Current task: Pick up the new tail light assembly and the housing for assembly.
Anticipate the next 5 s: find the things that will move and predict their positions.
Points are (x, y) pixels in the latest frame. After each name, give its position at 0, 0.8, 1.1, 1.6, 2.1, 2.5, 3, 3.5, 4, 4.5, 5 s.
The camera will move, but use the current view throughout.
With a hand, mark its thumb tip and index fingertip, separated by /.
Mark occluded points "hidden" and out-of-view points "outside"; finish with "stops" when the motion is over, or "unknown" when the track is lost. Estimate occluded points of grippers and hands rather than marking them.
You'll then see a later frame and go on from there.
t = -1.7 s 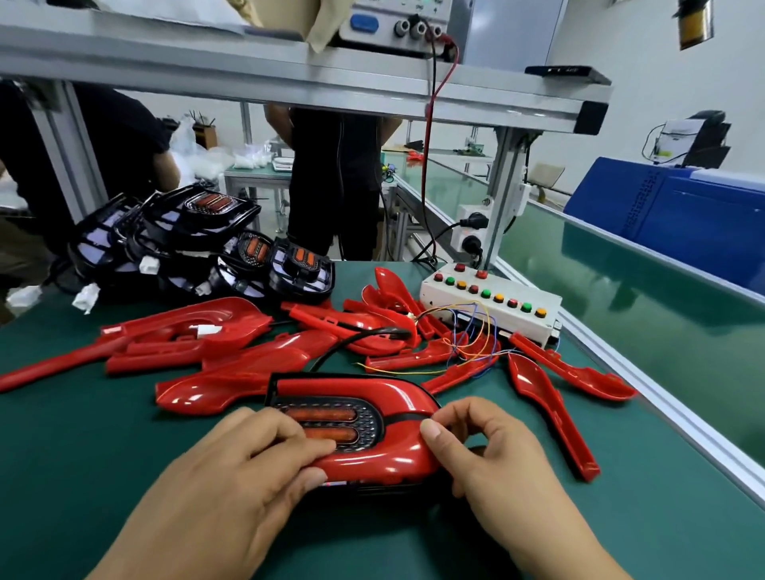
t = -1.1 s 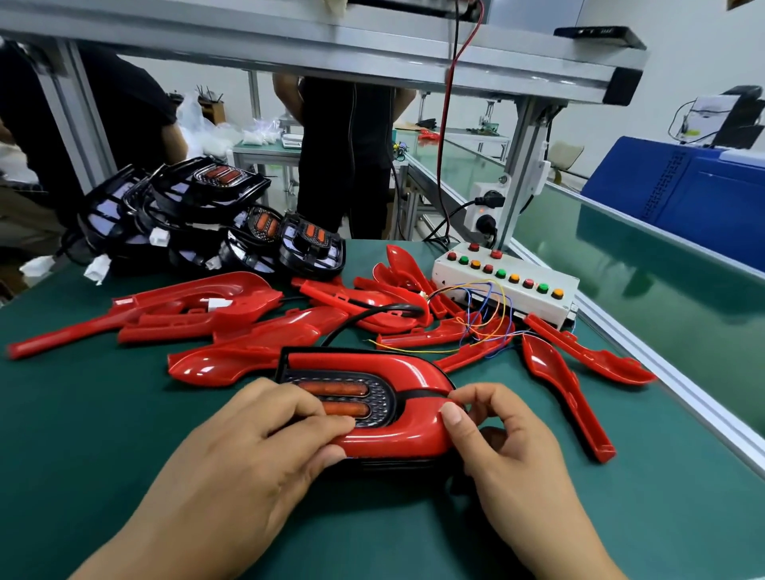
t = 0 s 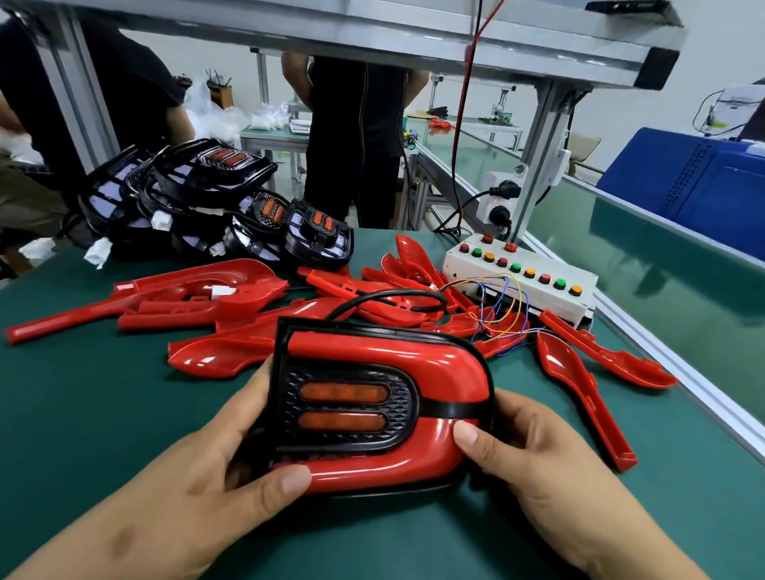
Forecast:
red tail light with black cable: (380, 407) (380, 407) (379, 403) (370, 383) stops
multicolored test wires with white connector: (478, 294) (478, 294) (478, 294) (478, 294) (478, 294) (478, 294) (478, 294) (478, 294) (449, 284) (444, 258) (446, 248)
left hand: (296, 488)/(286, 346) (312, 480)/(297, 344) (317, 468)/(304, 344) (297, 431)/(305, 344) (331, 307)/(330, 305) (331, 312)/(331, 310) (311, 309)/(333, 316) (276, 289)/(282, 281) (302, 247)/(319, 253) (300, 286)/(300, 298) (282, 207)/(288, 208)
right hand: (454, 435)/(432, 406) (455, 441)/(442, 395) (452, 439)/(443, 397) (452, 352)/(436, 384) (448, 327)/(434, 361) (453, 336)/(433, 356) (466, 332)/(434, 368) (474, 318)/(500, 374) (474, 287)/(470, 293) (469, 252)/(458, 263) (471, 254)/(461, 257)

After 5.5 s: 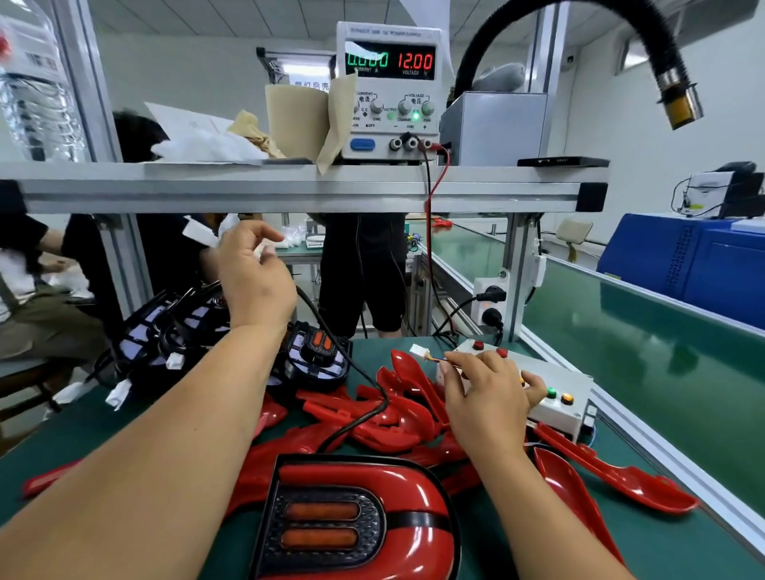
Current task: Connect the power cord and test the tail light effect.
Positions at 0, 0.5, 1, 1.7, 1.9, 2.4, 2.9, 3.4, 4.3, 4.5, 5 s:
multicolored test wires with white connector: (430, 356) (463, 315) (440, 328) (424, 356) (416, 365) (416, 373) (397, 418) stops
left hand: (263, 250)/(281, 238) (379, 355)/(372, 367) (416, 375)/(429, 379) (388, 345)/(392, 334) (381, 362)/(394, 351) (396, 367)/(398, 356) (269, 430)/(294, 422) (278, 452)/(293, 446) (278, 451)/(295, 446) (278, 451)/(293, 448) (275, 446)/(294, 440)
right hand: (447, 368)/(445, 363) (473, 330)/(468, 337) (446, 343)/(446, 350) (434, 357)/(425, 362) (426, 365)/(422, 372) (424, 364)/(422, 373) (420, 391)/(439, 358) (409, 400)/(445, 360) (405, 401)/(456, 360) (405, 401)/(458, 359) (402, 400)/(444, 352)

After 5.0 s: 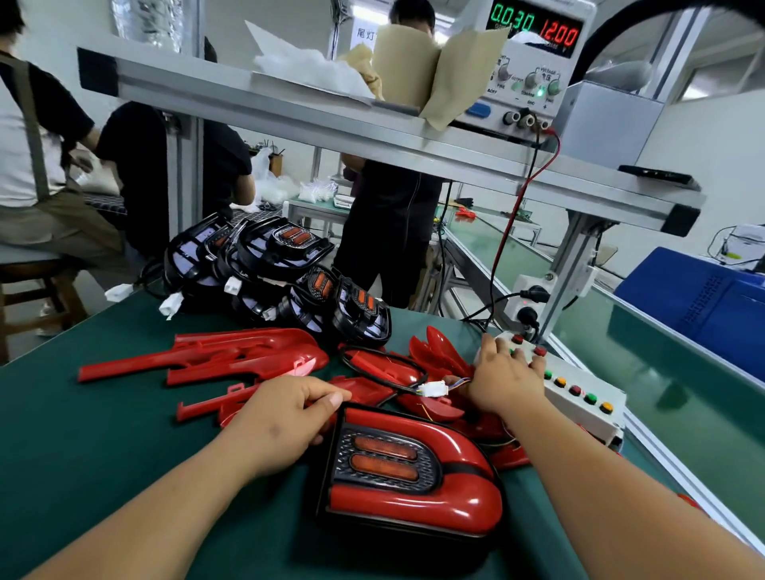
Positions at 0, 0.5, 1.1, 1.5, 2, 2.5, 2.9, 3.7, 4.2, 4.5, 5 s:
multicolored test wires with white connector: (458, 384) (458, 384) (458, 384) (458, 384) (458, 384) (458, 384) (458, 384) (458, 384) (458, 384) (458, 384) (472, 377)
left hand: (338, 388)/(354, 387) (337, 392)/(354, 392) (336, 391)/(353, 390) (339, 392)/(356, 388) (338, 393)/(355, 406) (340, 390)/(347, 408) (340, 390)/(355, 391) (340, 390)/(350, 404) (340, 379)/(353, 371) (412, 348)/(420, 343) (448, 393)/(449, 391)
right hand: (443, 373)/(488, 337) (441, 375)/(478, 352) (442, 376)/(480, 347) (489, 401)/(566, 361) (497, 407)/(577, 372) (500, 403)/(574, 367) (471, 394)/(503, 352) (467, 394)/(511, 350) (454, 399)/(442, 373) (447, 389)/(442, 396) (443, 379)/(461, 391)

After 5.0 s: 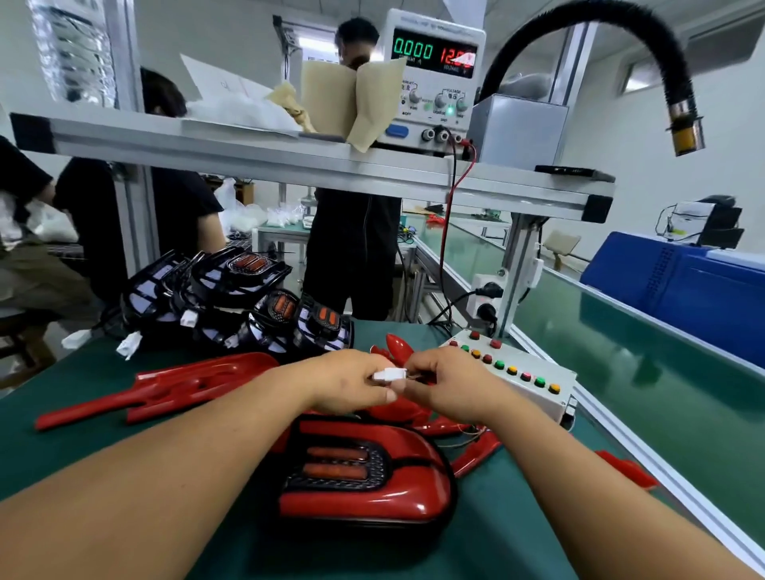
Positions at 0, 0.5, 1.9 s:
multicolored test wires with white connector: (412, 375) (484, 383) hidden
left hand: (397, 394)/(397, 393) (335, 327)/(344, 326) (252, 357)/(273, 344)
right hand: (390, 382)/(409, 391) (363, 420)/(364, 384) (335, 416)/(338, 392)

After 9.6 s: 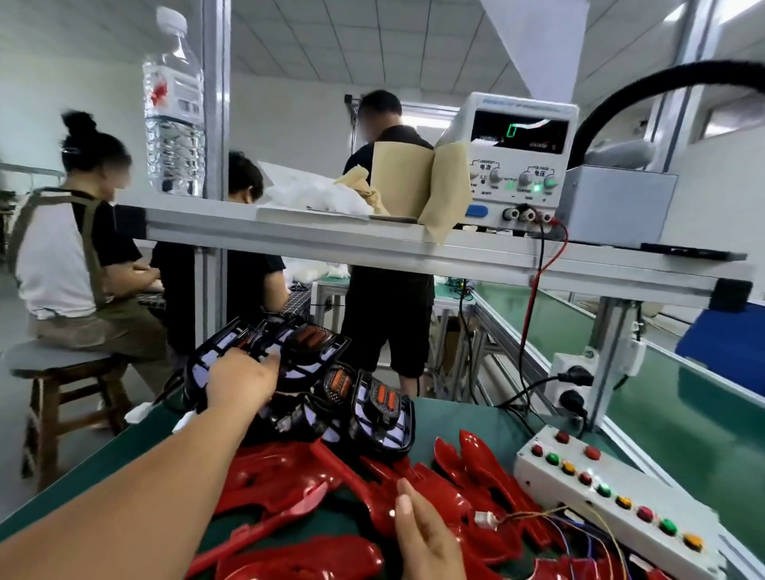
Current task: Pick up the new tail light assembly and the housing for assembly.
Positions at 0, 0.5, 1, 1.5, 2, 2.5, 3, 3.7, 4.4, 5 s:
black tail light assembly with exposed LED board: (304, 349) (304, 340) (365, 433) (391, 474) (351, 568) (300, 465) (317, 497) outside outside outside
curved red housing piece: (311, 556) (311, 556) (311, 556) (311, 556) (316, 556) (322, 555) (472, 461) (380, 449) (386, 499) (372, 491)
left hand: (272, 350)/(254, 375) (258, 343)/(262, 354) (309, 463)/(309, 469) (249, 458)/(278, 472) (309, 461)/(346, 497) (224, 419)/(284, 439) (254, 439)/(282, 431) (323, 495)/(341, 470) (378, 560)/(394, 475) (293, 470)/(315, 469)
right hand: (391, 507)/(391, 479) (385, 505)/(392, 475) (395, 505)/(417, 444) (458, 472)/(427, 453) (436, 477)/(394, 480) outside/(343, 576) (512, 460)/(503, 475) (420, 494)/(406, 485) (409, 508)/(410, 453) (438, 493)/(430, 477)

